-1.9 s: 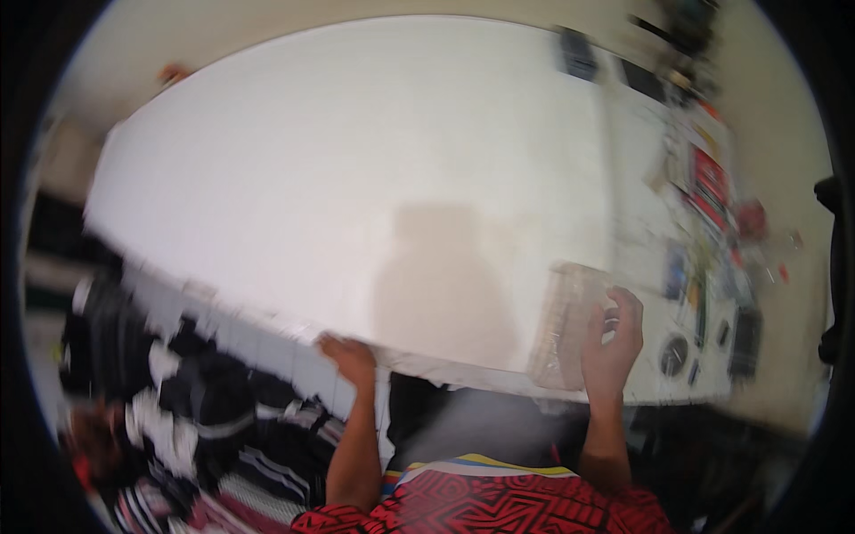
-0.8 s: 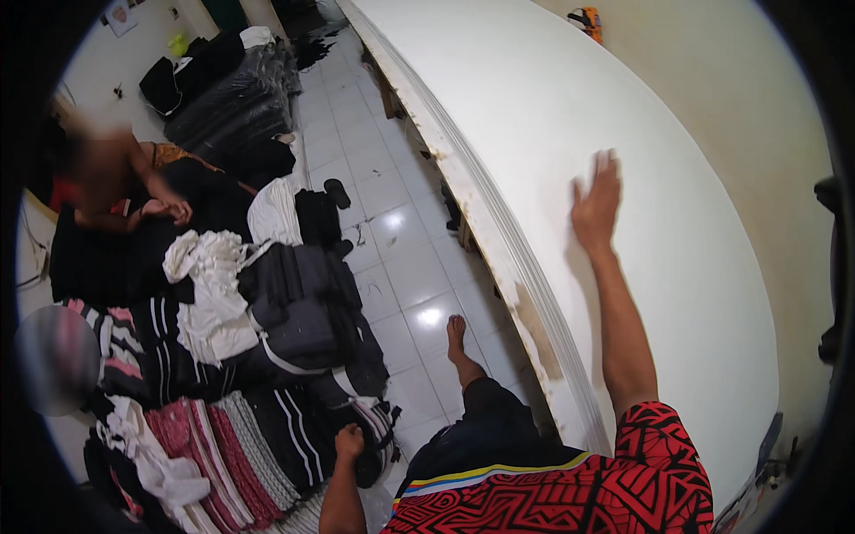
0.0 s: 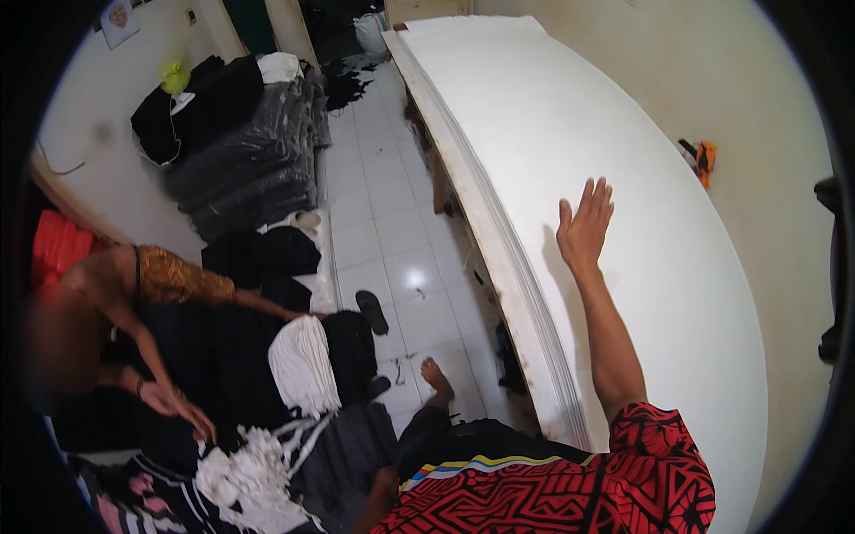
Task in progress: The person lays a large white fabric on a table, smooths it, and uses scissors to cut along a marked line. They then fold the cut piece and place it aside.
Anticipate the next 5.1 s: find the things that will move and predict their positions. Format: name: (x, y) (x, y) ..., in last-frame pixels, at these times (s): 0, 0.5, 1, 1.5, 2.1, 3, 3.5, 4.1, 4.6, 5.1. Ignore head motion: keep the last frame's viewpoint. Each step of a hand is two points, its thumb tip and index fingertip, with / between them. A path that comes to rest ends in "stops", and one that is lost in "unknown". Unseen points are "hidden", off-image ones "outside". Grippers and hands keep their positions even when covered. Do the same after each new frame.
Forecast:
large white fabric sheet: (628, 240) (628, 240) (628, 240) (628, 240) (628, 240) outside (477, 15) (471, 9) (480, 23) (476, 23)
long white fabric length: (468, 24) (468, 24) (468, 24) (468, 24) (448, 33) (433, 8) (458, 40) (451, 21) (461, 34) (460, 34)
long wooden plank: (399, 27) (399, 27) (399, 27) (399, 27) (400, 29) (486, 9) (508, 20) stops
left hand: (400, 469)/(397, 467) (337, 270)/(336, 271) (336, 230)/(336, 233) (337, 95)/(336, 97) (398, 39)/(406, 36) (389, 16)/(393, 17) (499, 32)/(502, 32) (499, 5)/(500, 7) (510, 33)/(512, 34) (510, 29)/(511, 30)
right hand: (557, 210)/(587, 187) (465, 163)/(481, 140) (433, 69)/(451, 56) (405, 35)/(414, 36) (398, 32)/(408, 36) (402, 46)/(405, 50) (410, 29)/(412, 37) (382, 27)/(382, 36) (384, 41)/(382, 47) (379, 43)/(378, 46)

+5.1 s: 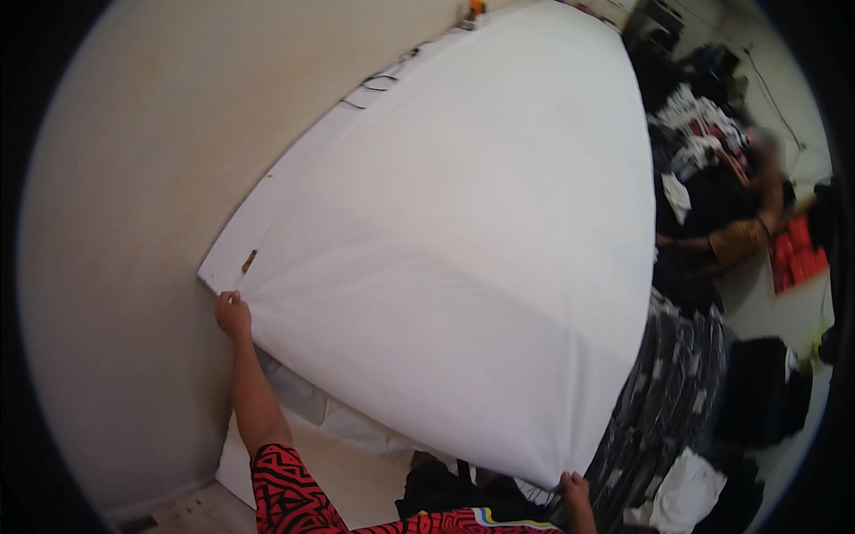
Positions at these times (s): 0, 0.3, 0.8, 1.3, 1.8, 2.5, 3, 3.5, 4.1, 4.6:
large white fabric sheet: (481, 214) (520, 189) (559, 216) (571, 208) (571, 206) (555, 202) (562, 208) stops
long white fabric length: (401, 354) (439, 352) (528, 384) (560, 380) (573, 361) (544, 369) (541, 380) stops
black tailor scissors: hidden hidden hidden hidden hidden (642, 286) (674, 367) (645, 374) (647, 372) (638, 365)
left hand: (236, 294)/(233, 296) (353, 286)/(334, 260) (498, 347)/(486, 319) (596, 411)/(601, 395) (601, 407)/(604, 404) (607, 406)/(604, 407) (548, 384)/(528, 383) (617, 380)/(613, 366) stops
right hand: (563, 473)/(558, 476) (593, 456)/(590, 459) (607, 366)/(598, 371) (601, 374)/(594, 382) (637, 340)/(633, 339) (629, 284)/(629, 274) (686, 380)/(675, 375) (657, 395)/(641, 391) (653, 392)/(645, 387) (644, 386)/(635, 382)

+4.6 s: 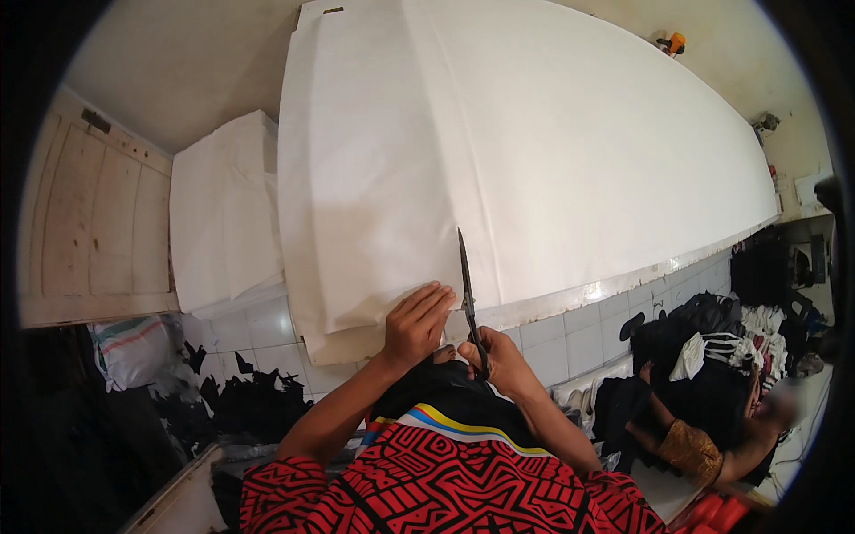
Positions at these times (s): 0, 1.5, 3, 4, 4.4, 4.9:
large white fabric sheet: (574, 160) (561, 129) (567, 111) (571, 101) (583, 93) (579, 86)
long white fabric length: (374, 187) (362, 154) (355, 142) (355, 132) stops
black tailor scissors: (469, 300) (438, 154) (409, 63) (406, 33) (405, 25) (402, 12)
left hand: (445, 309)/(451, 295) (284, 208)/(280, 209) (287, 215)/(285, 220) stops
right hand: (455, 344)/(462, 351) (438, 201)/(451, 235) (412, 76)/(429, 112) (399, 32)/(420, 57) (397, 21)/(416, 43) (391, 9)/(410, 27)

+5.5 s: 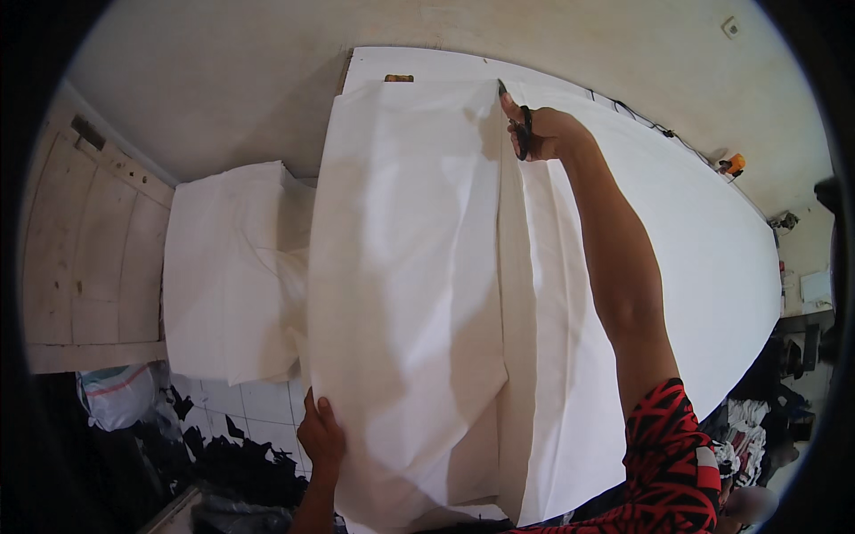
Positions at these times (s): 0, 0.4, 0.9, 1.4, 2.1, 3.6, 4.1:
large white fabric sheet: (675, 267) (671, 297) stops
long white fabric length: (407, 294) (403, 304) (408, 325) (356, 386) (375, 367) (603, 411) (747, 469)
black tailor scissors: (514, 120) (534, 116) (628, 443) (615, 469) stops
long wooden plank: (398, 79) (398, 79) (398, 79) (381, 439) (549, 298) (548, 161) (548, 161)
left hand: (322, 400)/(314, 389) (319, 402)/(307, 387) (470, 488)/(458, 464) (364, 502)/(355, 483) (393, 481)/(393, 463) (285, 402)/(302, 384) (742, 455)/(748, 404)
right hand: (498, 95)/(516, 127) (522, 132)/(525, 154) (607, 473)/(616, 459) (358, 423)/(405, 398) (544, 458)/(578, 435) (757, 430)/(759, 426) (783, 455)/(785, 451)

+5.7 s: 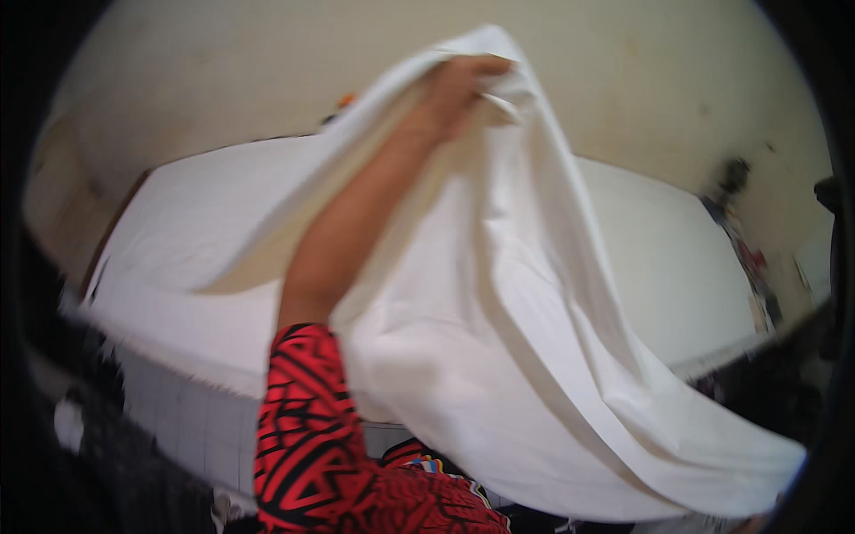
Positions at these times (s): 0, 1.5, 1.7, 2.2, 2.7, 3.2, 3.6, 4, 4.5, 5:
long white fabric length: (508, 307) (737, 237) (693, 255) (642, 266) (724, 255) (684, 251) (663, 245) (656, 246) stops
beige stone block: hidden hidden hidden hidden (757, 308) (750, 310) (742, 317) stops
dark gray block: (712, 210) (712, 210) (712, 210) (712, 210) (712, 210) (712, 210) (712, 210) (711, 206) (703, 213) (714, 227)
left hand: (494, 61)/(504, 65) (653, 214)/(633, 203) (592, 310)/(582, 303) (606, 320)/(589, 324) (739, 288)/(727, 275) (704, 285)/(696, 290) (694, 315)/(685, 319) (702, 315)/(693, 322) (703, 316)/(696, 327) (699, 320)/(690, 329)

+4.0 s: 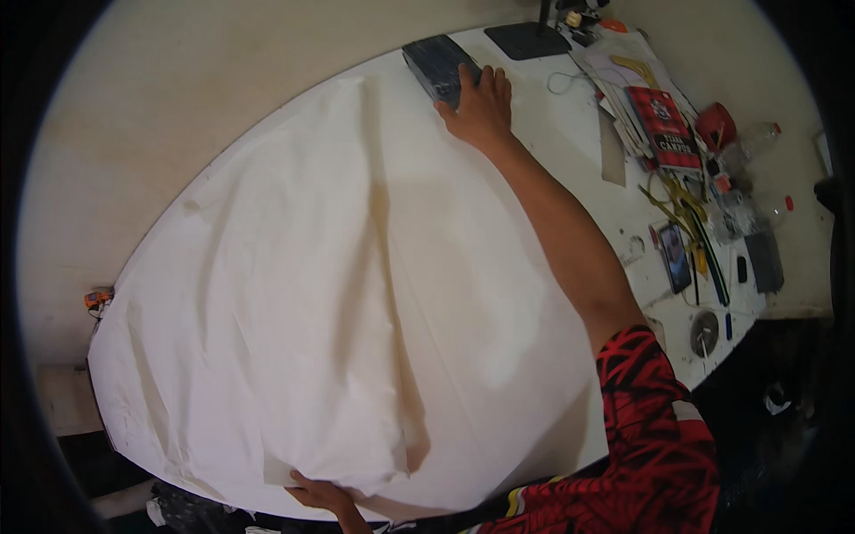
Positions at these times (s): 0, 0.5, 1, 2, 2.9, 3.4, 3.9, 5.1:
long white fabric length: (274, 294) (285, 297) (282, 290) (257, 397) (298, 397) (108, 219) (42, 316) (344, 391)
dark gray block: (442, 69) (492, 72) (518, 107) stops
left hand: (291, 474)/(290, 471) (295, 475)/(301, 478) (291, 476)/(292, 476) (329, 442)/(335, 414) (221, 468)/(220, 455) unknown
right hand: (442, 107)/(468, 64) (493, 85)/(514, 64) (479, 149)/(469, 126) (592, 366)/(600, 334) (653, 374)/(635, 339) unknown

